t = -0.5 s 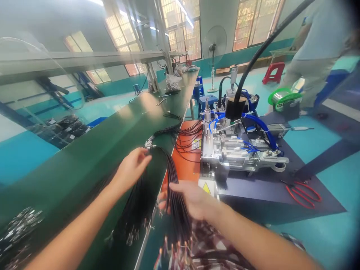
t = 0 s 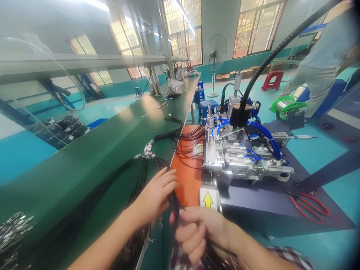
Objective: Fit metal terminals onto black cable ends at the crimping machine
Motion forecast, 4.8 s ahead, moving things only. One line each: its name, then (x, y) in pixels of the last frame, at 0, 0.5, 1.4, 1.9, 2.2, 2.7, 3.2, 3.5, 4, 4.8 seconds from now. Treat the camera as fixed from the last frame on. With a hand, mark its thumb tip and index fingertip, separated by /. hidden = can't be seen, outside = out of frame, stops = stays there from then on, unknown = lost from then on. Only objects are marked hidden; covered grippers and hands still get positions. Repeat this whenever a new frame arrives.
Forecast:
bundle of black cables: (175, 206) (195, 235) outside (201, 261) stops
black cable with stripped end: hidden hidden hidden (237, 244) (221, 217) (207, 227) (198, 231) (200, 232) (195, 224) (159, 225)
black cable with stripped end: hidden hidden hidden hidden hidden hidden hidden hidden (215, 237) (179, 228)
left hand: (164, 195)/(175, 192) (180, 228)/(198, 215) (226, 251)/(233, 256) (235, 242)/(231, 248) (219, 218)/(211, 245) (215, 238)/(214, 262) (204, 241)/(201, 256) (202, 240)/(199, 257) (199, 228)/(194, 250) (187, 224)/(175, 234)
right hand: (177, 214)/(178, 218) (212, 234)/(200, 247) (233, 210)/(224, 255) (237, 212)/(221, 253) (228, 214)/(222, 207) (203, 223)/(211, 230) (191, 230)/(202, 239) (198, 226)/(203, 235) (225, 250)/(224, 254) (184, 258)/(187, 259)

